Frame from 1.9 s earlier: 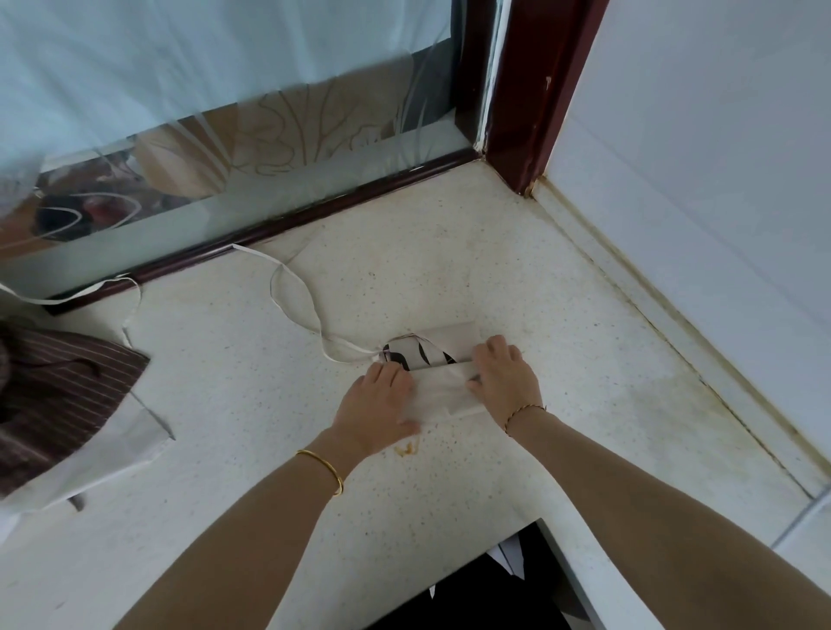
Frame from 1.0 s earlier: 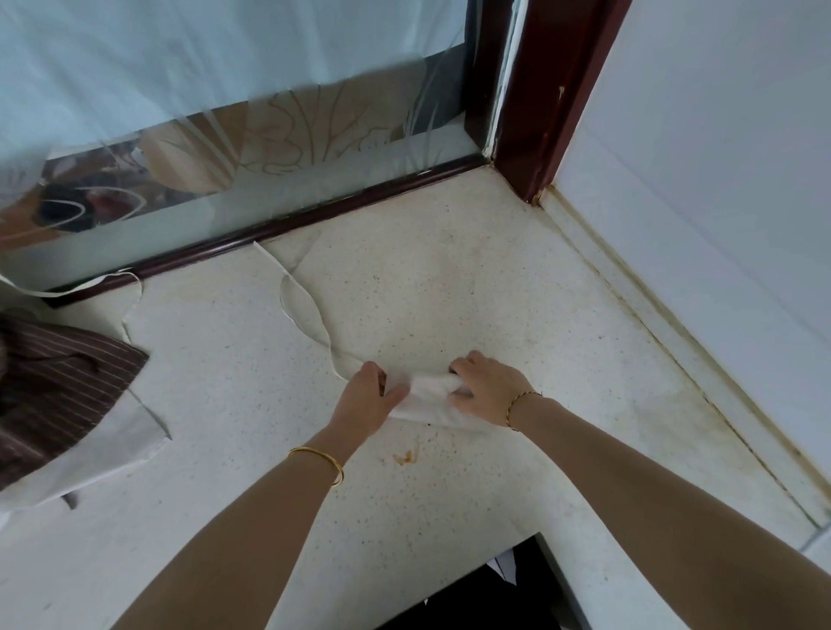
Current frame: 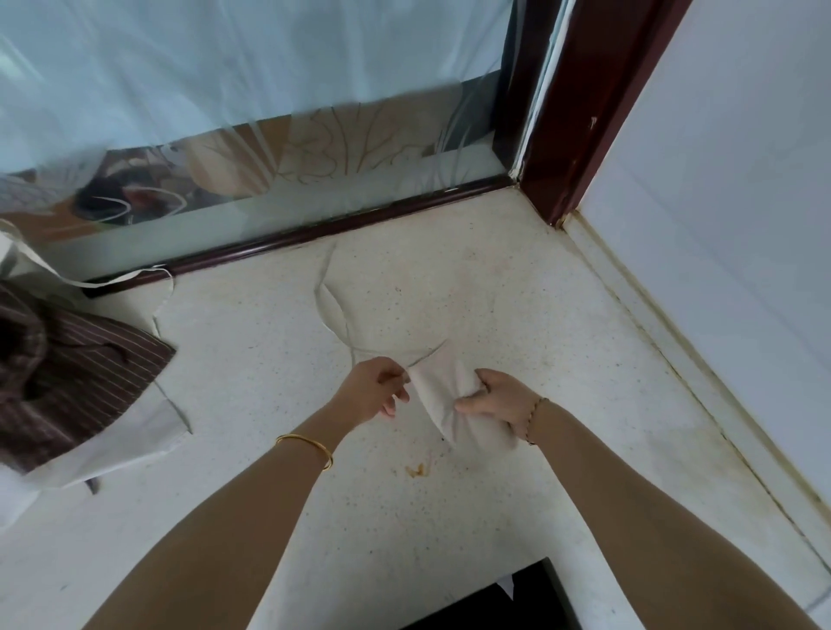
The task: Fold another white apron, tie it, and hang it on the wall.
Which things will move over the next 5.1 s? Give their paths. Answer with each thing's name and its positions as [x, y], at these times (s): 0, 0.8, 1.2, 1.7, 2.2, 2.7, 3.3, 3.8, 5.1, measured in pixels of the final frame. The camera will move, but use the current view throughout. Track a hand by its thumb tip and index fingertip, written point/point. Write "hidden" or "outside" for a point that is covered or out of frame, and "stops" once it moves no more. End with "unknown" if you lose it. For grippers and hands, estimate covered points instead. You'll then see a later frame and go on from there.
white apron: [453, 400] [400, 367] [380, 348] [367, 391] [396, 403] [435, 361] [407, 419] [397, 438] [378, 439]
left hand: [400, 378]/[405, 381] [385, 339]/[383, 344] [369, 323]/[376, 324] [388, 339]/[397, 337] [417, 371]/[413, 352] [427, 387]/[435, 354] [386, 373]/[371, 391] [393, 384]/[379, 399] [361, 460]/[358, 477]
right hand: [451, 407]/[451, 391] [434, 323]/[407, 293] [426, 321]/[416, 327] [388, 354]/[398, 357] [413, 345]/[413, 339] [454, 340]/[461, 340] [432, 374]/[445, 383] [412, 402]/[410, 414] [391, 415]/[393, 428]

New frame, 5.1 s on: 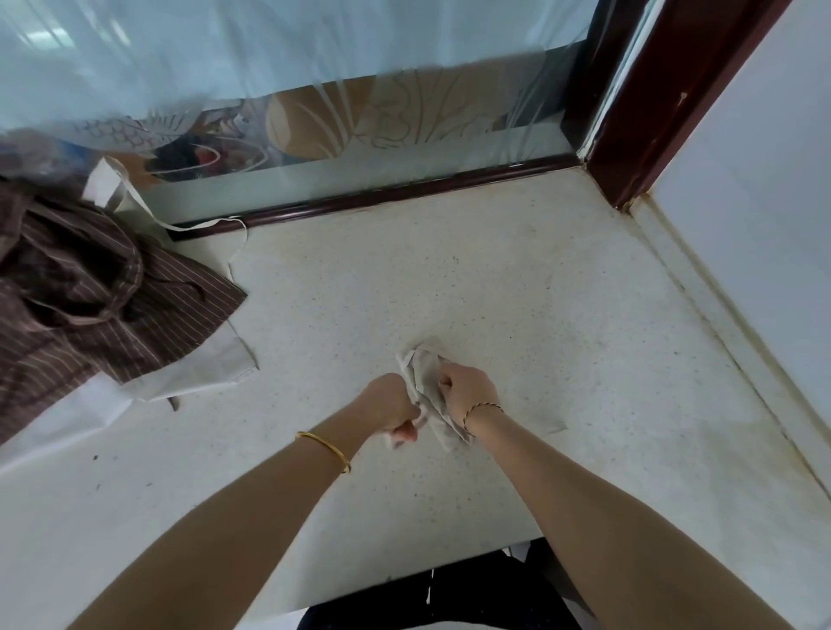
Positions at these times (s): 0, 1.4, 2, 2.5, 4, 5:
white apron: [430, 394] [450, 416] [449, 413] [453, 422] [428, 417] [426, 431]
left hand: [413, 409]/[411, 424] [436, 374]/[440, 377] [429, 370]/[435, 367] [445, 384]/[449, 376] [413, 396]/[405, 395] [452, 388]/[446, 392]
right hand: [443, 374]/[443, 386] [471, 366]/[455, 342] [460, 371]/[459, 377] [471, 358]/[451, 346] [494, 375]/[510, 382] [447, 347]/[452, 361]

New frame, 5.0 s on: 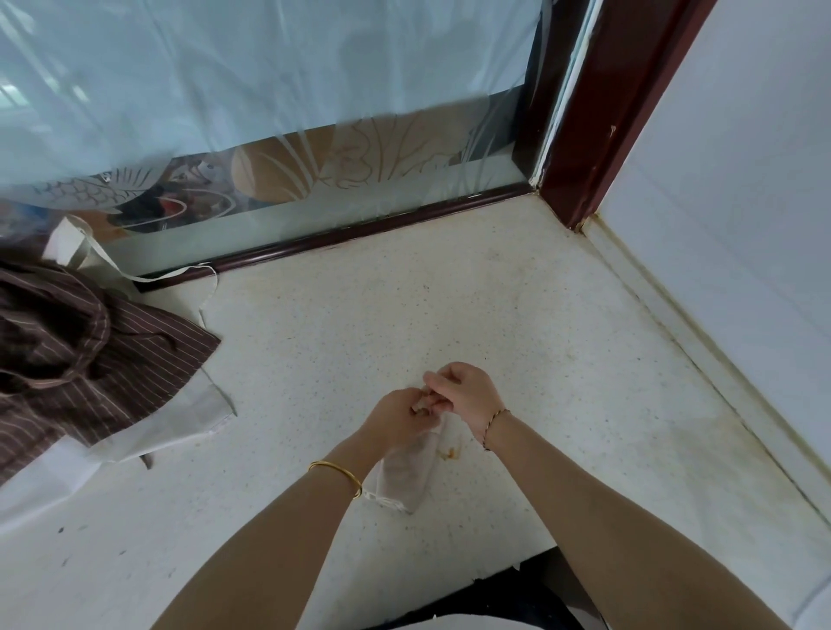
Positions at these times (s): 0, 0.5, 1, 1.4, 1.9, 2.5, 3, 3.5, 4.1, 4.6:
white apron: [412, 461] [408, 462] [413, 458] [421, 463] [420, 463] [412, 466] [406, 460] [402, 458] stops
left hand: [433, 415]/[429, 419] [422, 410]/[429, 412] [410, 420]/[412, 412] [423, 426]/[422, 411] [424, 421]/[423, 410] [429, 419]/[424, 408] [409, 413]/[413, 398] [409, 406]/[415, 408] [393, 412]/[397, 407] [392, 417]/[390, 408]
right hand: [424, 375]/[431, 388] [432, 405]/[421, 393] [457, 392]/[449, 399] [442, 427]/[446, 431] [446, 421]/[426, 411] [423, 419]/[426, 419] [426, 420]/[428, 418] [422, 415]/[420, 411] [439, 415]/[441, 416] [431, 415]/[439, 408]

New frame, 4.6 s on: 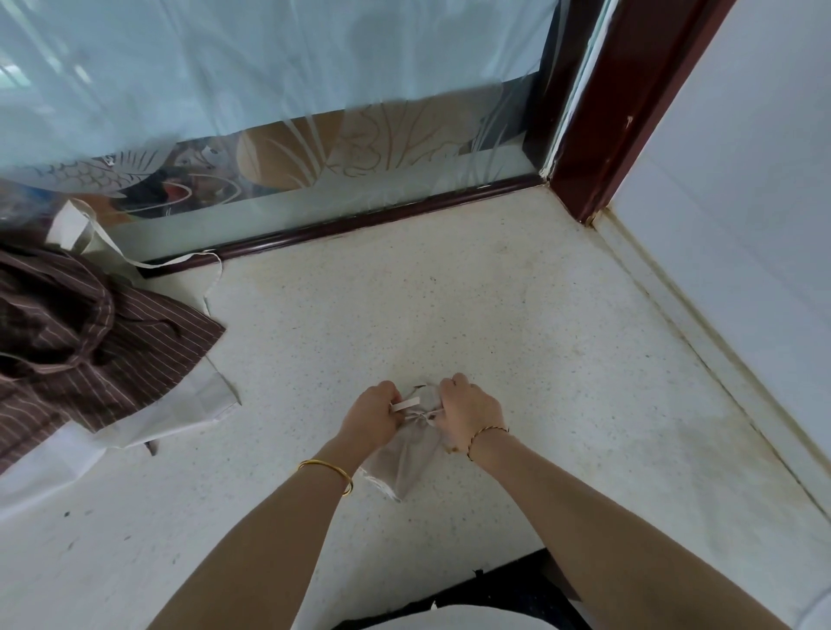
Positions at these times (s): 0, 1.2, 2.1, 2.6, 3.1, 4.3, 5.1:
white apron: [405, 447] [419, 451] outside hidden hidden outside hidden
left hand: [397, 409]/[395, 400] [408, 414]/[405, 402] outside unknown
right hand: [436, 408]/[444, 401] [471, 412]/[465, 408] outside unknown

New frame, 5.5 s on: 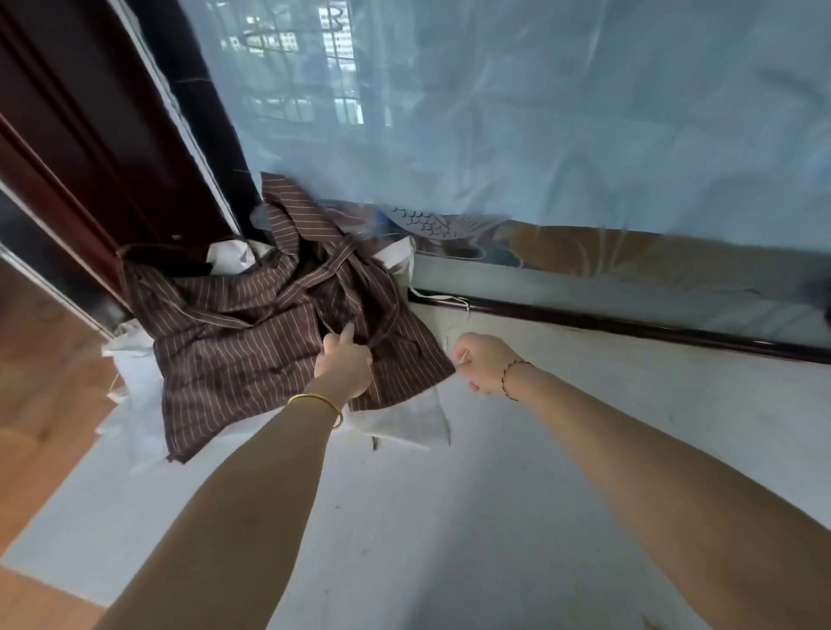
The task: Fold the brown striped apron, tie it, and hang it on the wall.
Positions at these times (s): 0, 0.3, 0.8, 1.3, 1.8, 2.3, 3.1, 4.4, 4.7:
brown striped apron: [275, 331] [277, 324] [351, 351] [513, 420] [530, 431] [557, 553] [639, 374] [666, 416] [691, 412]
left hand: [349, 370]/[370, 360] [343, 355]/[361, 338] [596, 344]/[621, 324] [488, 416]/[500, 371] [487, 395]/[490, 393] [502, 446]/[498, 425] [527, 311]/[524, 301] [588, 305]/[603, 297] [601, 246]/[611, 238]
right hand: [467, 363]/[459, 363] [478, 365]/[470, 364] [606, 337]/[591, 337] [631, 468]/[655, 450] [591, 442]/[606, 405] [606, 460]/[581, 417] outside/[828, 402] [681, 335]/[697, 335] [755, 363]/[775, 370]

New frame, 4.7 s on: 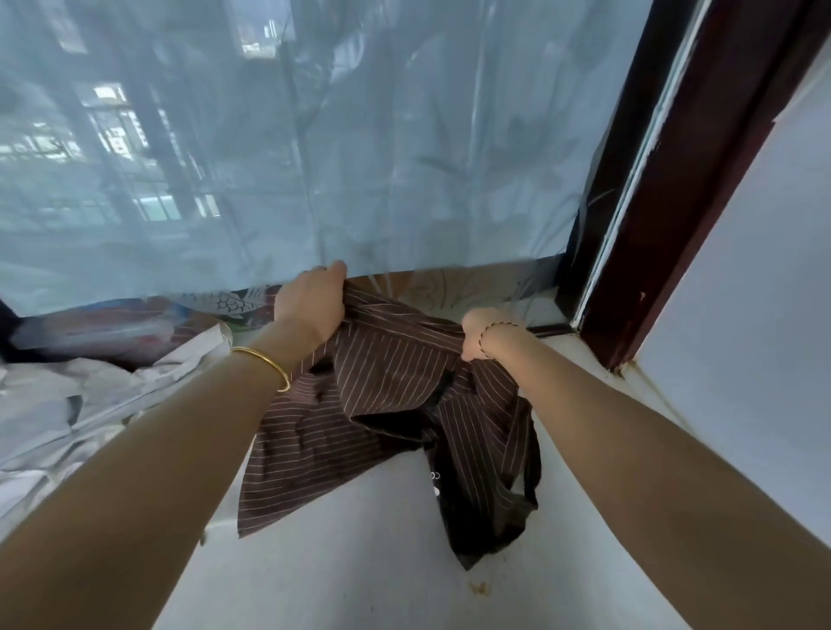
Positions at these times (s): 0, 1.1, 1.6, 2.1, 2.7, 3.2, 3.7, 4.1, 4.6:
brown striped apron: [396, 396] [426, 394] [433, 509] [425, 483] [400, 489] [374, 492] [397, 485] [398, 483] [417, 487]
left hand: [329, 291]/[335, 284] [335, 415]/[347, 392] [325, 539]/[325, 496] [338, 454]/[342, 436] [344, 456]/[343, 441] [458, 448]/[448, 422] [421, 532]/[436, 463] [448, 463]/[458, 439] [462, 423]/[463, 408]
right hand: [467, 348]/[476, 349] [533, 416]/[535, 394] unknown

